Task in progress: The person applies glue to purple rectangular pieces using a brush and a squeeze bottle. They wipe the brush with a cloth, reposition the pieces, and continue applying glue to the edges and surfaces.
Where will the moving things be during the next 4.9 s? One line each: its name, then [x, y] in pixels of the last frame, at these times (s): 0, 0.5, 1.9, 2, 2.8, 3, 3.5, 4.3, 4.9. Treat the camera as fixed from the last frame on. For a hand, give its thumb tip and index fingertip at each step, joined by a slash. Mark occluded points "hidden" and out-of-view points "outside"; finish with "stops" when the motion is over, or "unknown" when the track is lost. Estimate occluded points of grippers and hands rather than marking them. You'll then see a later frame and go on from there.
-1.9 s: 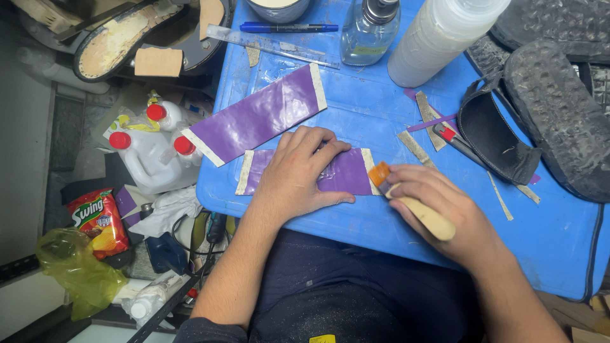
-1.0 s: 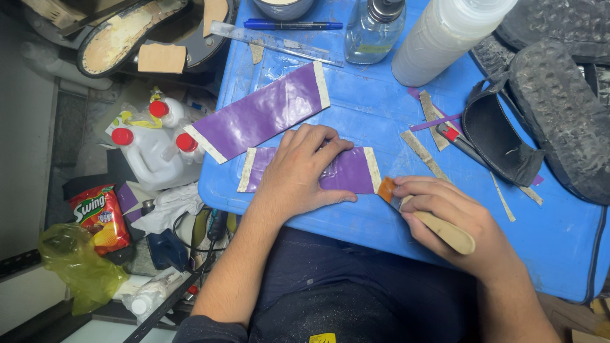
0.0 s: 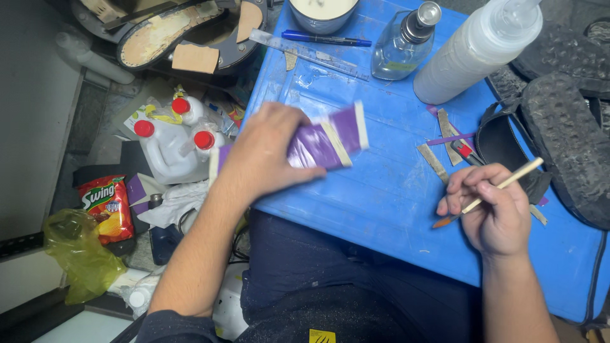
wooden-handled brush with orange bristles: [488, 193] [497, 196] [476, 218] [463, 215] [495, 175] [495, 177] [492, 174] [489, 178] [490, 183]
white glue squeeze bottle: [472, 52] [472, 52] [494, 164] [469, 171] [478, 133] [479, 133] [476, 131] [469, 137] [466, 144]
purple rectangular piece with cream ends: [283, 155] [297, 107] [290, 86] stops
purple rectangular piece with cream ends: [341, 131] [323, 188] [323, 188] [323, 188] [313, 164] stops
left hand: [320, 175]/[304, 125] [337, 135]/[330, 78] [489, 208]/[465, 129] [478, 222]/[448, 144] [353, 197]/[348, 138] stops
right hand: [485, 186]/[473, 187] [508, 180]/[488, 189] [537, 192]/[461, 159] [520, 187]/[455, 156] [490, 141]/[475, 133] [488, 140]/[475, 133] [484, 136]/[472, 130] [476, 144]/[464, 139] [473, 153]/[463, 148]

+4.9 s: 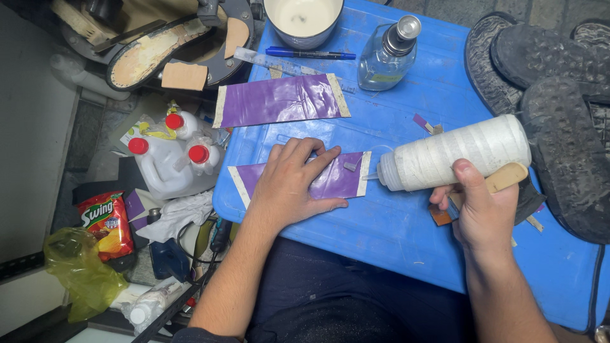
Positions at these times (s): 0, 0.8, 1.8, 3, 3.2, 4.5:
wooden-handled brush with orange bristles: [480, 191] [477, 194] [431, 152] [440, 172] [431, 169] [425, 181]
white glue squeeze bottle: [455, 153] [448, 161] [435, 90] [440, 65] stops
purple rectangular piece with cream ends: [301, 179] [301, 178] [292, 185] [299, 193] [301, 193] [303, 186]
left hand: [347, 211]/[338, 150] [345, 211]/[338, 149] [337, 213]/[332, 149] [348, 216]/[347, 162] [351, 216]/[349, 161] [354, 210]/[351, 156]
right hand: [462, 162]/[452, 156] [455, 170]/[448, 163] [475, 87]/[434, 78] [414, 164]/[421, 151] [405, 164]/[411, 152] [398, 167]/[407, 157]

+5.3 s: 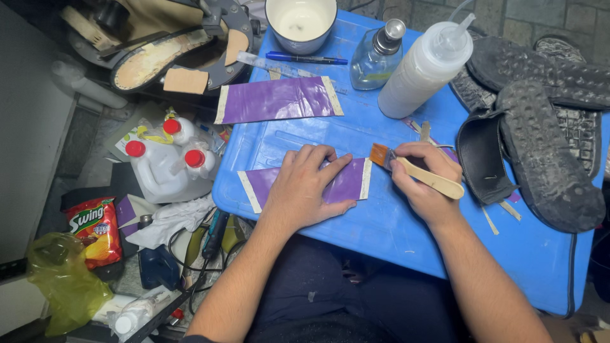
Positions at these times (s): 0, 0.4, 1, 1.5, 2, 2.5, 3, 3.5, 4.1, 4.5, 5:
wooden-handled brush with orange bristles: [417, 172] [425, 175] [405, 175] [406, 183] [411, 181] [409, 185] [409, 194] [413, 191] [408, 194] [408, 197] [411, 201]
right hand: [396, 164]/[403, 154] [394, 169]/[400, 158] [395, 177]/[387, 165] [394, 184]/[385, 176] [398, 182]/[389, 176] [396, 184]/[387, 176] [400, 196]/[387, 189] [403, 194]/[390, 187] [398, 195]/[388, 188] [399, 198]/[388, 190] [398, 203]/[389, 196]

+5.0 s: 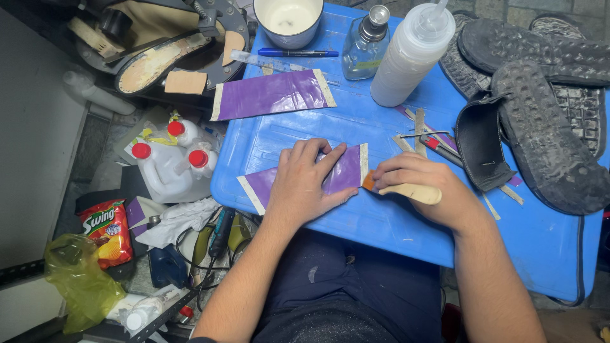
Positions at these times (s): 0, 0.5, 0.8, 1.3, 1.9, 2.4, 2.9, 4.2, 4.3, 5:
wooden-handled brush with orange bristles: [402, 190] [406, 179] [411, 179] [419, 162] [417, 143] [411, 145] [414, 149] [460, 153] [460, 156] [421, 179]
white glue squeeze bottle: [412, 56] [412, 56] [412, 56] [412, 56] [412, 56] [412, 56] [412, 56] [412, 56] [412, 56] [427, 89]
purple rectangular piece with cream ends: [305, 176] [304, 176] [304, 176] [304, 176] [302, 177] [302, 177] [302, 177] [285, 193] [284, 166] [277, 153]
left hand: [355, 195]/[343, 147] [354, 195]/[343, 145] [355, 195]/[343, 146] [353, 196]/[343, 146] [351, 196]/[342, 147] [351, 196]/[343, 147] [350, 196]/[342, 147] [301, 241]/[319, 180] [326, 208]/[317, 139] [442, 123]/[412, 62]
right hand: [390, 193]/[379, 186] [388, 194]/[383, 178] [394, 190]/[389, 181] [398, 172]/[393, 164] [394, 152]/[400, 136] [389, 152]/[397, 137] [390, 157]/[400, 142] [456, 151]/[450, 145] [464, 150]/[451, 144] [457, 140]/[395, 152]

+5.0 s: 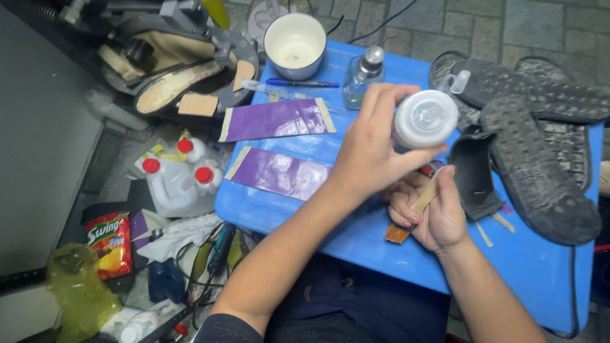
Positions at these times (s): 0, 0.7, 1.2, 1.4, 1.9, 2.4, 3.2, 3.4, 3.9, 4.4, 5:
wooden-handled brush with orange bristles: [419, 204] [447, 187] [445, 177] [442, 172] [438, 170] [440, 172] [448, 176] [448, 177] [458, 175] [436, 165] [407, 129]
white glue squeeze bottle: [424, 121] [437, 151] [435, 142] [428, 143] [423, 141] [423, 145] [428, 157] [428, 161] [440, 152] [423, 125] [421, 82]
purple rectangular piece with cream ends: [284, 174] [291, 188] [300, 191] [299, 191] [299, 192] [298, 192] [300, 191] [300, 191] [301, 190] [294, 193] [290, 187]
left hand: [438, 152]/[410, 97] [324, 218]/[328, 167] [335, 221]/[334, 169] [335, 221]/[334, 169] [335, 222]/[335, 170] [335, 221]/[336, 168] [335, 221]/[335, 168] [335, 221]/[335, 168] [335, 221]/[334, 169] [332, 220]/[332, 171] [330, 213]/[333, 165]
right hand: [454, 167]/[395, 177] [464, 140]/[424, 148] [429, 140]/[423, 144] [419, 142]/[417, 144] [413, 143]/[420, 145] [413, 147]/[416, 149] [419, 158]/[433, 150] [418, 161]/[431, 151] [432, 152]/[435, 149] [470, 109]/[423, 112] [441, 94]/[379, 98]

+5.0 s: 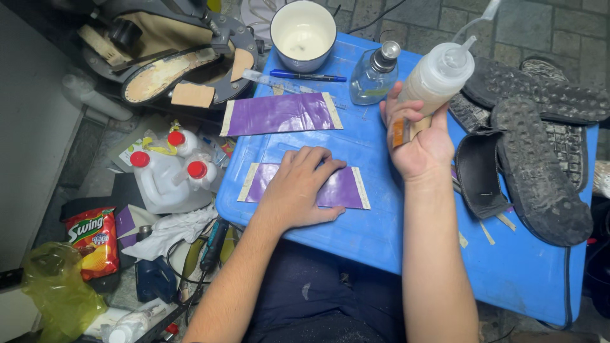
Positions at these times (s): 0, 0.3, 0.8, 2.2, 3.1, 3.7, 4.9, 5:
wooden-handled brush with orange bristles: [415, 129] [409, 166] [415, 184] [401, 193] [406, 195] [412, 209] [415, 212] [417, 217]
right hand: [450, 95]/[388, 97] [426, 141]/[403, 133] [389, 188]/[403, 177] [386, 193]/[391, 187] [390, 193]/[394, 188] [395, 207]/[398, 204] [401, 213]/[403, 210] [400, 219]/[403, 215]

